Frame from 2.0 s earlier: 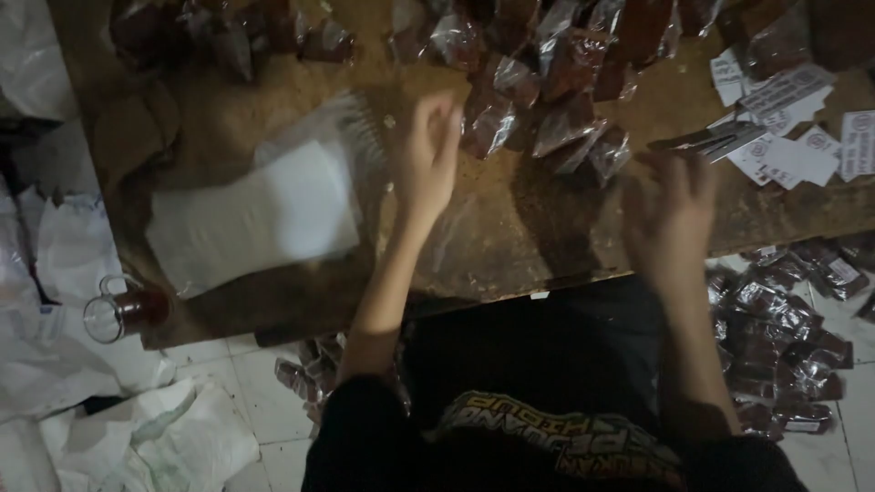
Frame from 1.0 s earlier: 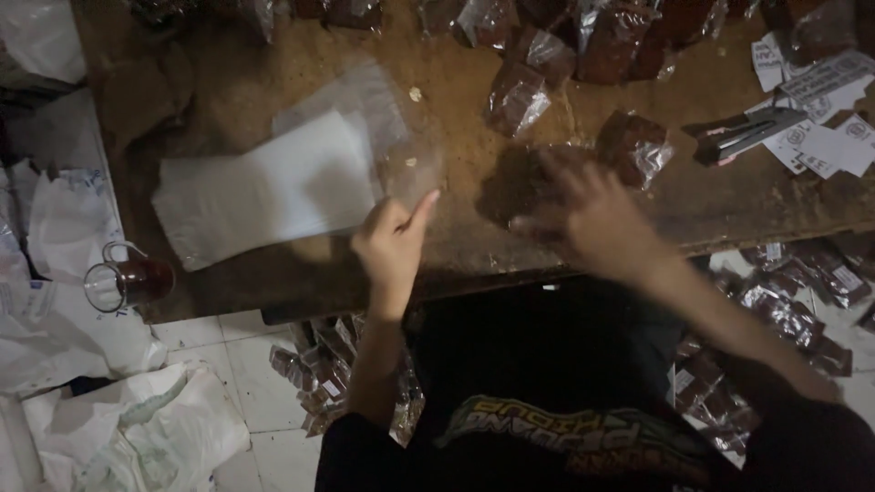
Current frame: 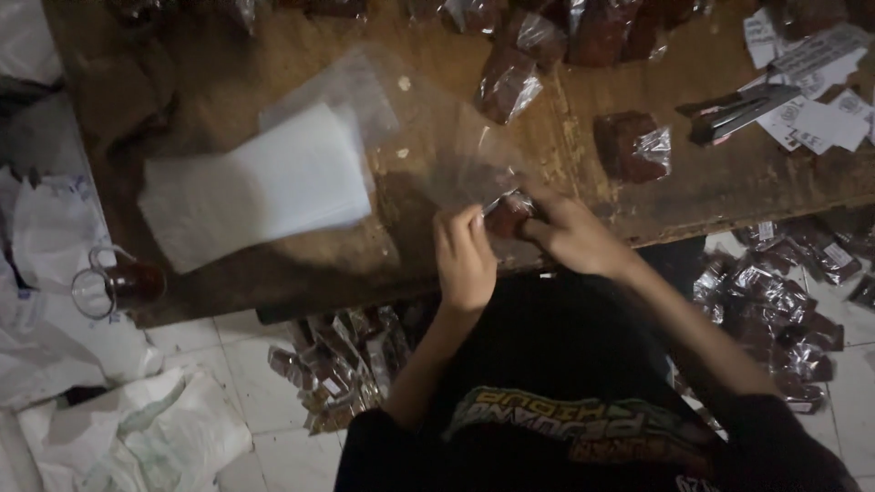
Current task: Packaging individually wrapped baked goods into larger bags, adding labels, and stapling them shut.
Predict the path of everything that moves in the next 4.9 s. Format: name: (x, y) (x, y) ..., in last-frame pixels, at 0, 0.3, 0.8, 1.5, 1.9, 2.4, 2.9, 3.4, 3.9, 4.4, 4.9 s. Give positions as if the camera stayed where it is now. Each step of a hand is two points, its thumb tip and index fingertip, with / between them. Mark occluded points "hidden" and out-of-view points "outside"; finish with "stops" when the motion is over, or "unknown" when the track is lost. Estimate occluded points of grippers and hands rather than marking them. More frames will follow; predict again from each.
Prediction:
clear plastic bag: (458, 157) (447, 147) (505, 161) (467, 193) (461, 197) (461, 197) (480, 187) (476, 174) (496, 163) (479, 167) (500, 185)
wrapped brown cake: (510, 215) (521, 213) (514, 165) (465, 178) (469, 196) (469, 196) (474, 164) (467, 163) (484, 144) (452, 151) (475, 162)
wrapped brown cake: (634, 146) (634, 146) (634, 146) (634, 146) (598, 164) (568, 165) (612, 196) (529, 190) (532, 172) (507, 177) (515, 196)
wrapped brown cake: (507, 85) (507, 85) (507, 85) (507, 85) (514, 79) (553, 173) hidden hidden hidden hidden hidden
left hand: (476, 219)/(480, 206) (496, 211)/(491, 206) (526, 215)/(522, 211) (487, 188)/(469, 162) (515, 101)/(502, 74) (573, 192)/(531, 147) (526, 210)/(509, 161) (528, 230)/(523, 228) (550, 224)/(548, 223) (540, 241)/(525, 226) (486, 168)/(458, 159)
right hand: (516, 230)/(497, 183) (498, 220)/(505, 214) (534, 206)/(539, 185) (560, 194)/(572, 175) (579, 181)/(619, 157) (570, 153)/(583, 128) (594, 209)/(619, 162) (543, 195)/(544, 176) (543, 192)/(557, 196) (520, 207)/(530, 197) (532, 229)/(530, 220)

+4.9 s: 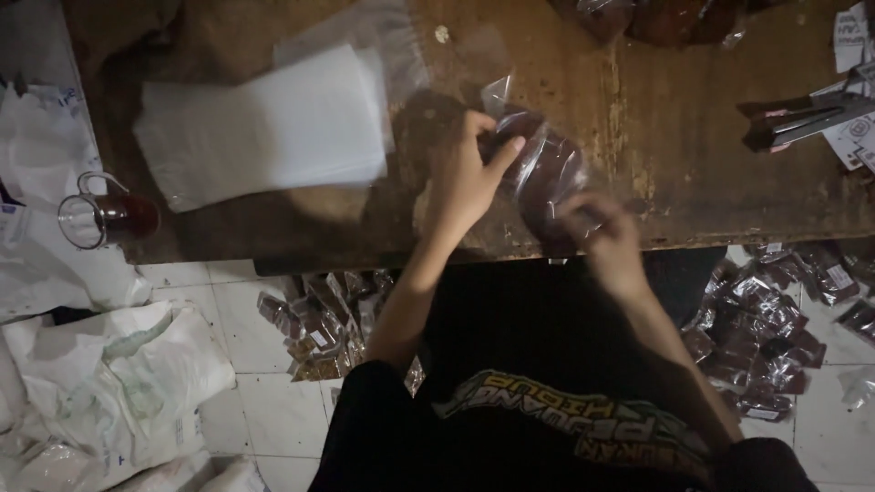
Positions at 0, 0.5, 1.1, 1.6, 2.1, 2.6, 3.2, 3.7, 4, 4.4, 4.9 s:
clear plastic bag: (540, 164) (536, 172) (545, 176) (520, 149) (520, 133) (509, 136) (500, 141) (509, 147) (506, 149) (510, 132) (510, 135)
wrapped brown cake: (513, 134) (504, 137) (495, 120) (488, 104) (481, 79) (473, 117) (462, 109) (467, 110) (466, 112) (459, 112) (460, 103)
wrapped brown cake: (550, 178) (540, 179) (554, 184) (528, 150) (512, 120) (507, 127) (499, 136) (507, 138) (504, 146) (499, 128) (500, 126)
wrapped brown cake: hidden hidden hidden hidden hidden (639, 76) (564, 188) (577, 215) (553, 185) (551, 142) (549, 154)
left hand: (523, 142)/(493, 127) (510, 145)/(494, 130) (530, 219)/(577, 137) (531, 135)/(513, 88) (538, 124)/(518, 82) (632, 139)/(673, 49) (537, 219)/(539, 216) (535, 204)/(537, 196) (539, 211)/(541, 203) (555, 198)/(557, 185) (580, 193)/(571, 174)
right hand: (561, 216)/(559, 206) (544, 212)/(552, 203) (559, 198)/(566, 201) (545, 175)/(560, 165) outside (607, 90)/(600, 52) (554, 214)/(551, 203) (570, 246)/(551, 218) (562, 184)/(556, 198) (564, 172)/(605, 124) (557, 202)/(559, 185)

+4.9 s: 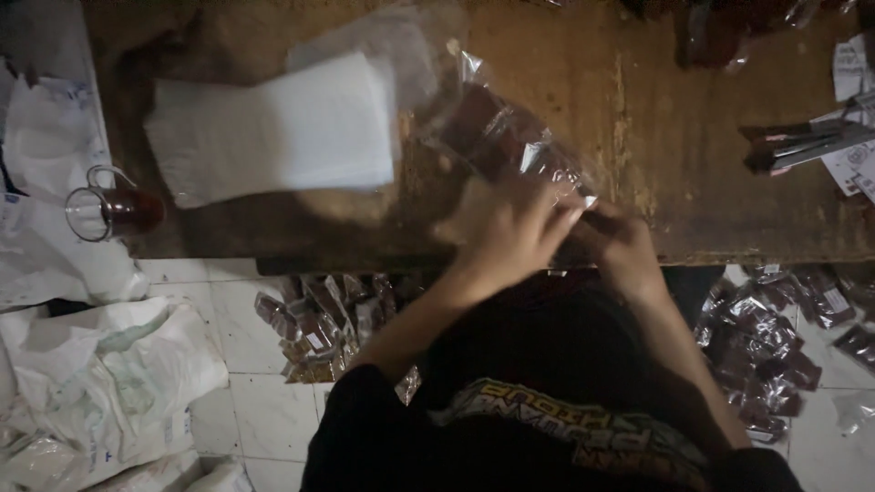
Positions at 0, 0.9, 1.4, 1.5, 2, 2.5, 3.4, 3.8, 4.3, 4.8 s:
clear plastic bag: (517, 150) (518, 145) (520, 137) (519, 136) (516, 135) (530, 151) (519, 147) (529, 133) (521, 144) (523, 145)
wrapped brown cake: (469, 118) (475, 85) (462, 77) (461, 77) (461, 77) (474, 74) (471, 76) (463, 81) (468, 85) (449, 81)
wrapped brown cake: (507, 142) (510, 120) (495, 107) (495, 106) (495, 106) (502, 115) (498, 117) (502, 110) (505, 119) (485, 109)
wrapped brown cake: (554, 171) (525, 165) (528, 140) (528, 144) (528, 140) (528, 149) (525, 156) (539, 138) (542, 155) (524, 139)
wrapped brown cake: hidden hidden hidden hidden hidden (630, 160) (603, 210) (582, 162) (585, 192) (568, 170)
left hand: (584, 210)/(575, 192) (545, 147)/(509, 73) (549, 149)/(514, 95) (545, 147)/(512, 96) (544, 148)/(517, 98) (543, 154)/(524, 97) (559, 237)/(558, 229) (579, 229)/(592, 221) (588, 196)/(596, 149) (568, 195)/(568, 137)
right hand: (561, 218)/(563, 201) (534, 202)/(540, 138) outside outside outside (605, 179)/(623, 147) (623, 205)/(593, 188) (601, 203)/(601, 205) (577, 244)/(576, 225) (700, 262)/(650, 226)

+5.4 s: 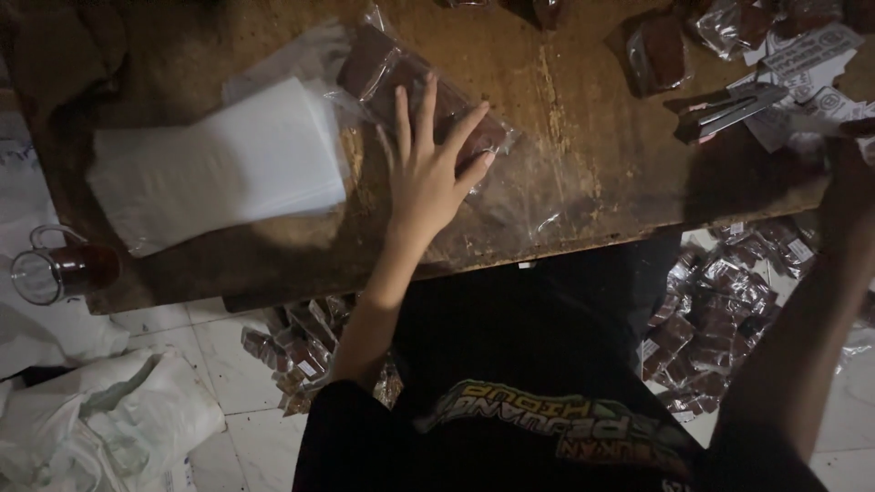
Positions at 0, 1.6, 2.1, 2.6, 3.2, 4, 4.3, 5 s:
clear plastic bag: (458, 137) (469, 138) (466, 136) (467, 136) (485, 148) (492, 147) (493, 144) (483, 147)
wrapped brown cake: (366, 61) (377, 61) (374, 58) (374, 60) (398, 88) (399, 94) (399, 90) (412, 102)
wrapped brown cake: (403, 90) (410, 90) (407, 87) (407, 89) (435, 115) (441, 118) (438, 113) (451, 132)
wrapped brown cake: (443, 116) (443, 120) (441, 117) (442, 118) (471, 142) (484, 141) (480, 136) (492, 158)
wrapped brown cake: (483, 141) (481, 148) (478, 145) (479, 149) (511, 167) (528, 161) (524, 156) (541, 181)
white printed paper label: hidden hidden hidden hidden (634, 242) (616, 251) (609, 216) (538, 200)
left hand: (494, 155)/(483, 104) (562, 239)/(538, 197) (562, 241)/(539, 200) (542, 225)/(533, 222) (594, 239)/(586, 239) (596, 246)/(590, 245) (603, 241)/(627, 228) (587, 244)/(601, 234)

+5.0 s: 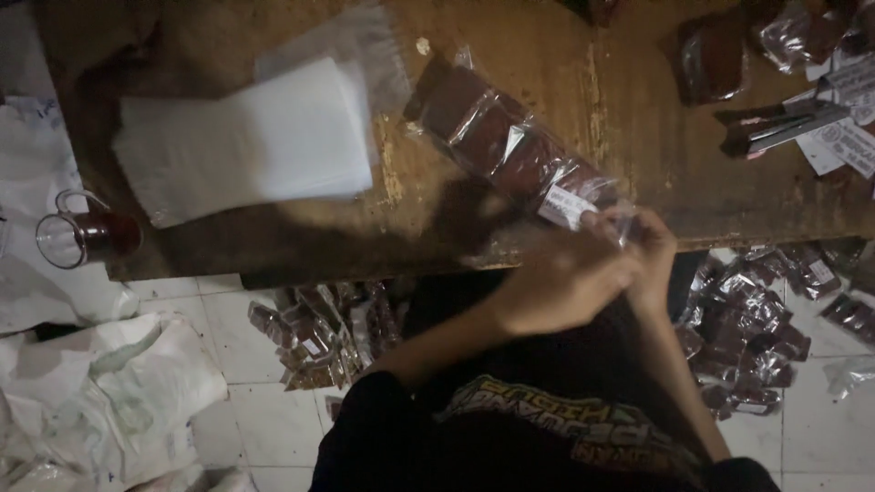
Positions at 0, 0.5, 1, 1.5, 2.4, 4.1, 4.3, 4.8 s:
clear plastic bag: (517, 150) (509, 145) (502, 126) (497, 112) (507, 102) (601, 174) (615, 173) (665, 202)
wrapped brown cake: (448, 98) (438, 86) (436, 68) (430, 24) (421, 41) hidden hidden hidden
wrapped brown cake: (485, 133) (476, 117) (468, 100) (458, 67) (457, 71) hidden hidden hidden
wrapped brown cake: (525, 163) (512, 149) (499, 130) (486, 109) (496, 100) hidden hidden hidden
wrapped brown cake: (574, 190) (552, 177) (543, 174) (518, 146) (543, 125) hidden hidden hidden
wrapped brown cake: (712, 61) (712, 61) (737, 44) (680, 100) (589, 152) hidden hidden hidden
white printed paper label: (567, 208) (543, 155) (539, 149) (516, 115) (523, 108) (599, 210) hidden hidden
left hand: (618, 260)/(634, 251) (564, 188)/(519, 116) (573, 183)/(548, 122) (587, 218)/(551, 176) (577, 210)/(581, 201) (615, 127)/(597, 121) (637, 158)/(618, 159) (684, 163)/(687, 149)
right hand: (588, 217)/(603, 209) (636, 191)/(620, 172) (685, 62)/(703, 46) (653, 129)/(696, 93) (603, 184)/(613, 160) outside (629, 177)/(657, 145) (746, 234)/(780, 258)

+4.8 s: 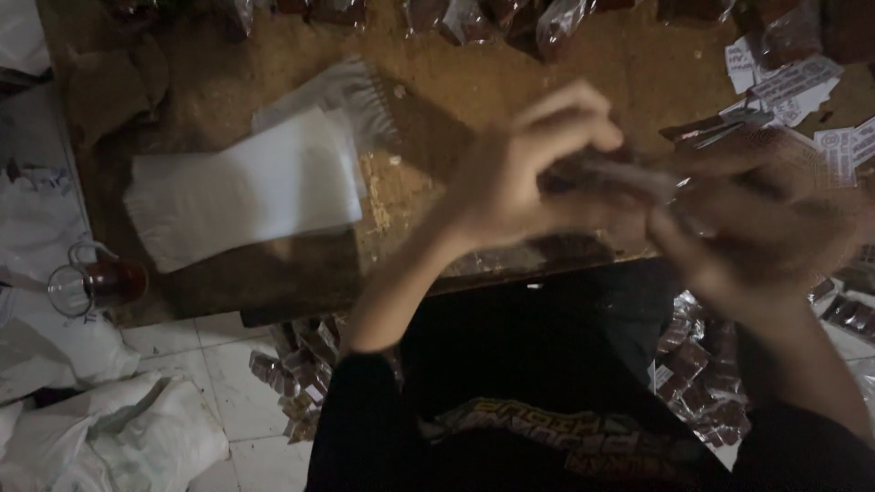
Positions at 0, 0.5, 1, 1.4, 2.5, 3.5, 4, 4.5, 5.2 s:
clear plastic bag: (602, 191) (637, 179) (600, 168) (552, 193) (596, 224) (550, 184) stops
wrapped brown cake: hidden hidden hidden (540, 115) hidden (547, 109) (548, 109) (549, 108) (557, 105)
white printed paper label: hidden hidden (584, 195) (558, 158) (612, 238) (560, 158) stops
metal stapler: (718, 130) (716, 126) (715, 122) (714, 119) (657, 147) (671, 101) (667, 103) stops
left hand: (613, 159)/(611, 146) (643, 182)/(628, 127) (623, 79)/(600, 47) (548, 102)/(542, 89) (597, 158)/(594, 133) (505, 94)/(504, 71) (528, 96)/(529, 93) (525, 96)/(530, 91) (551, 98)/(552, 78)
right hand: (667, 209)/(699, 227) (674, 154)/(665, 196) (641, 96)/(629, 121) (718, 90)/(750, 101) (709, 123)/(670, 116) (656, 89)/(690, 95) (645, 114)/(678, 106) stops

